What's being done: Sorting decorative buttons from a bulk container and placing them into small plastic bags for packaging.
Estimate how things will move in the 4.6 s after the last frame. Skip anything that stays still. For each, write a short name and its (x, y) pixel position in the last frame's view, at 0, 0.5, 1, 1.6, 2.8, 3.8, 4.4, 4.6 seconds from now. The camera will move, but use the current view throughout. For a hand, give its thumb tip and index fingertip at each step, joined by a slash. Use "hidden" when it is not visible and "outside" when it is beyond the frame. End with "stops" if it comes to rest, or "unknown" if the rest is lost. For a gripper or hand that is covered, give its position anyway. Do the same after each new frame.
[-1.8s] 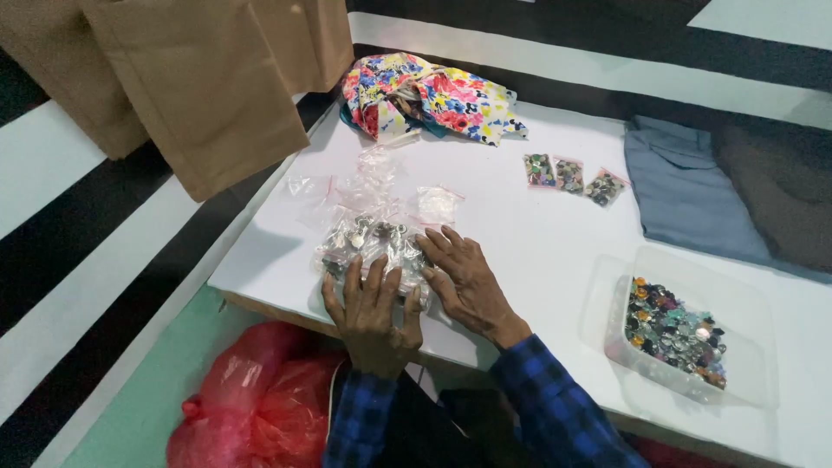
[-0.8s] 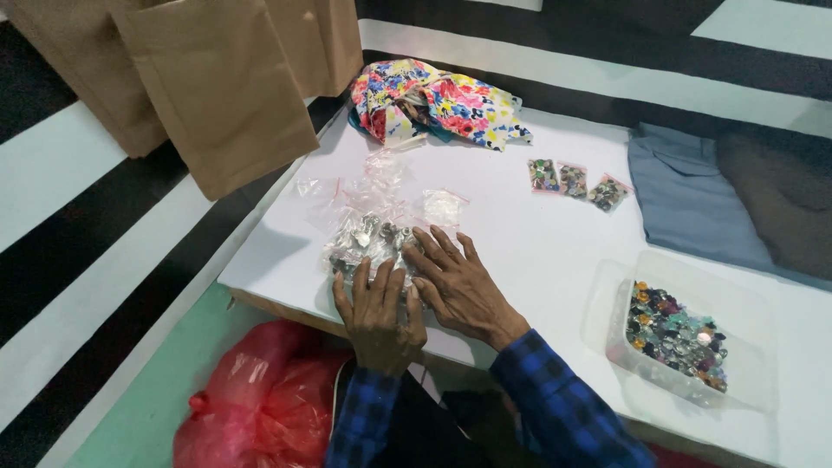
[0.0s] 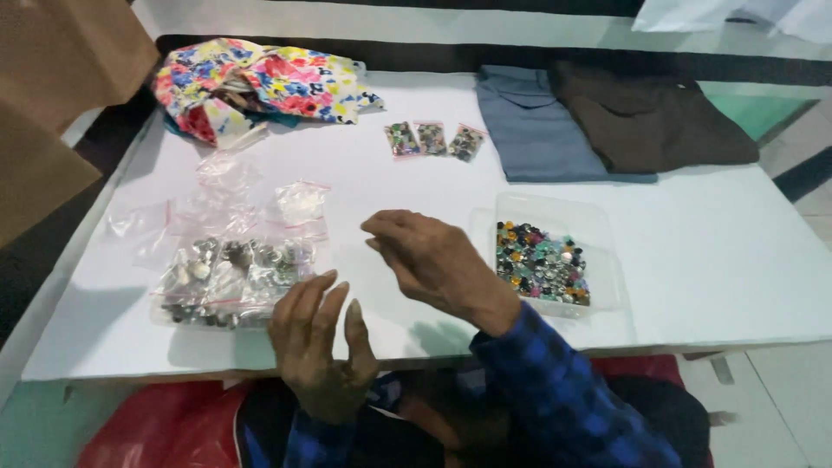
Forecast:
left hand: (348, 301)/(344, 288) (504, 266)/(530, 240) (514, 265)/(537, 250) (536, 258)/(541, 254) (530, 262)/(539, 257) (515, 266)/(548, 228) (518, 260)/(549, 232) (520, 279)/(534, 241)
right hand: (372, 248)/(362, 226) (544, 260)/(531, 248) (563, 238)/(555, 238) (580, 272)/(558, 276) (562, 260)/(553, 256) (567, 245)/(543, 235) (562, 218)/(546, 212) (552, 241)/(534, 229)

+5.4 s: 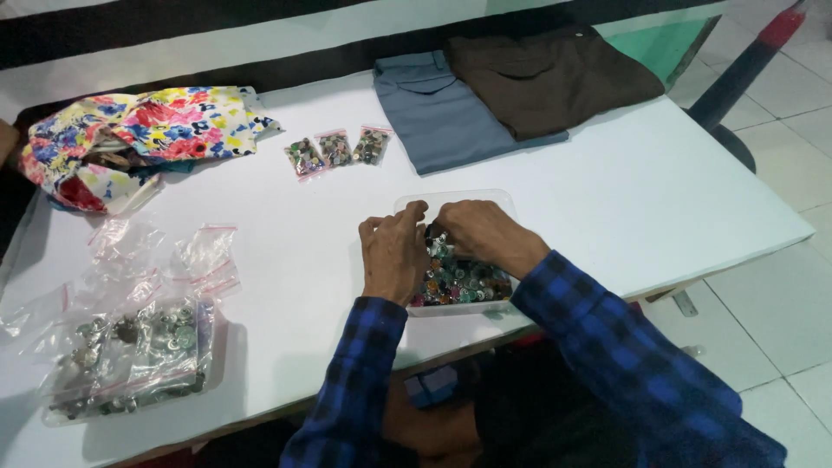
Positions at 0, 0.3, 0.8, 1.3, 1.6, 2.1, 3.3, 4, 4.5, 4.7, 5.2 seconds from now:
left hand: (419, 228)/(427, 210) (419, 235)/(424, 217) (430, 245)/(434, 231) (426, 237)/(431, 234) (424, 236)/(428, 234) (425, 238)/(428, 235) (421, 231)/(424, 231) (421, 233)/(425, 232) (424, 231)/(427, 227) (426, 232)/(425, 220) (308, 280)/(300, 274)
right hand: (453, 239)/(445, 233) (465, 244)/(453, 237) (444, 238)/(431, 226) (457, 248)/(452, 248) (458, 254)/(458, 250) (450, 234)/(437, 232) (469, 236)/(451, 232) (464, 236)/(454, 236) (438, 223)/(428, 215) (430, 225)/(421, 215) (323, 279)/(309, 271)

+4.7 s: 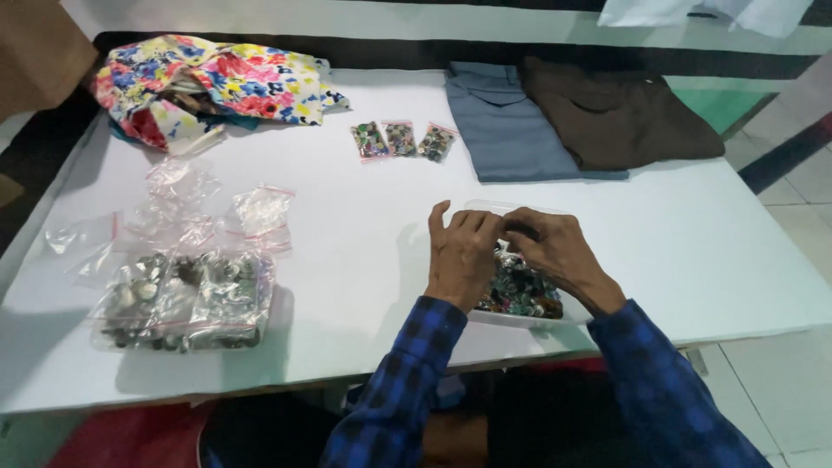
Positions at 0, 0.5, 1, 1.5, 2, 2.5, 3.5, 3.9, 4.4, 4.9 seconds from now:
round dark green button: hidden (395, 255) (370, 290) stops
round dark metallic button: hidden (406, 254) (380, 289) (379, 287) (384, 287) stops
left hand: (494, 240)/(498, 228) (395, 262)/(393, 255) (367, 293)/(369, 287) (366, 291)/(370, 283) (372, 294)/(367, 278) (428, 293)/(431, 282) (494, 254)/(512, 242) (493, 254)/(516, 243) (485, 260)/(505, 245) (484, 255)/(505, 239)
right hand: (504, 234)/(496, 222) (409, 265)/(399, 253) (384, 293)/(385, 284) (382, 288)/(382, 279) (383, 292)/(390, 265) (470, 323)/(462, 305) (544, 279)/(537, 276) (552, 274)/(549, 272) (534, 244)/(521, 244) (525, 264)/(511, 262)

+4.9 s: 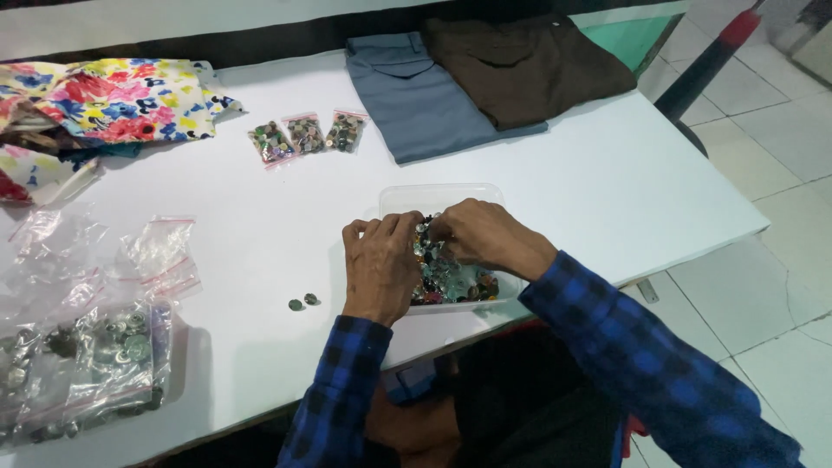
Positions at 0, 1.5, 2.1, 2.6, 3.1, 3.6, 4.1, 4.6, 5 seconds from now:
left hand: (402, 242)/(420, 221) (421, 250)/(430, 243) (419, 249)/(429, 245) (419, 249)/(429, 247) (418, 248)/(427, 243) (418, 248)/(427, 243) (423, 244)/(428, 238) (422, 234)/(423, 233) (285, 332)/(279, 336)
right hand: (449, 241)/(436, 241) (471, 241)/(470, 238) (472, 233)/(465, 233) (457, 245)/(455, 242) (454, 237)/(444, 237) (452, 260)/(446, 250) (446, 239)/(433, 229) (442, 231)/(430, 215) (319, 339)/(311, 329)

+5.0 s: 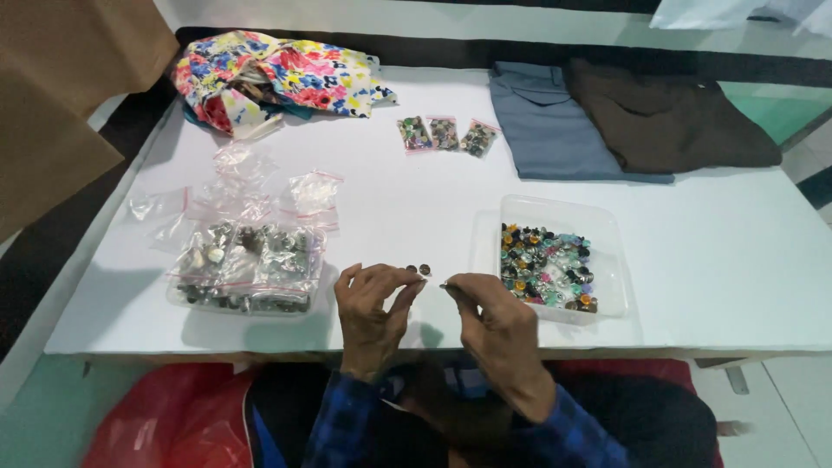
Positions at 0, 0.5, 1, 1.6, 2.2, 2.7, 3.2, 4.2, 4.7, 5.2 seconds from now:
round dark metallic button: (445, 286) (419, 279) stops
left hand: (421, 282)/(418, 283) (406, 284)/(401, 273) (409, 284)/(402, 270) (406, 288)/(403, 272) (409, 289)/(404, 273) (417, 284)/(403, 267) (531, 264)/(545, 255) (541, 258)/(548, 245) (531, 245)/(538, 248) (527, 247)/(532, 244)
right hand: (451, 294)/(449, 284) (421, 284)/(423, 272) (423, 285)/(427, 264) (425, 284)/(426, 263) (426, 282)/(425, 260) (433, 287)/(437, 263) (576, 252)/(561, 249) (557, 252)/(550, 245) (571, 245)/(556, 236) (592, 238)/(580, 233)

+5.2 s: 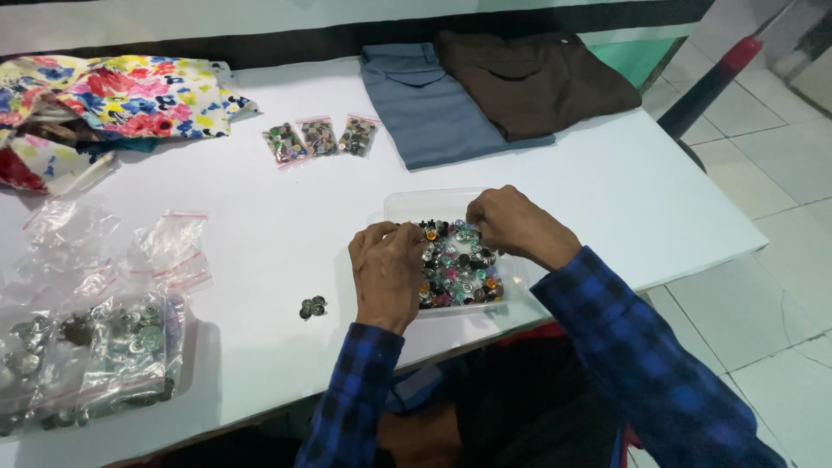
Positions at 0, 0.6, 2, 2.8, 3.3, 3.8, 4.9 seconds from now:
left hand: (418, 246)/(422, 241) (420, 250)/(423, 246) (420, 254)/(423, 249) (420, 255)/(425, 249) (420, 254)/(425, 250) (416, 239)/(422, 235) (297, 330)/(281, 313)
right hand: (482, 219)/(472, 215) (464, 233)/(458, 230) (451, 261)/(442, 253) (449, 246)/(443, 240) (454, 242)/(444, 227) (437, 226)/(424, 210) (311, 322)/(310, 303)

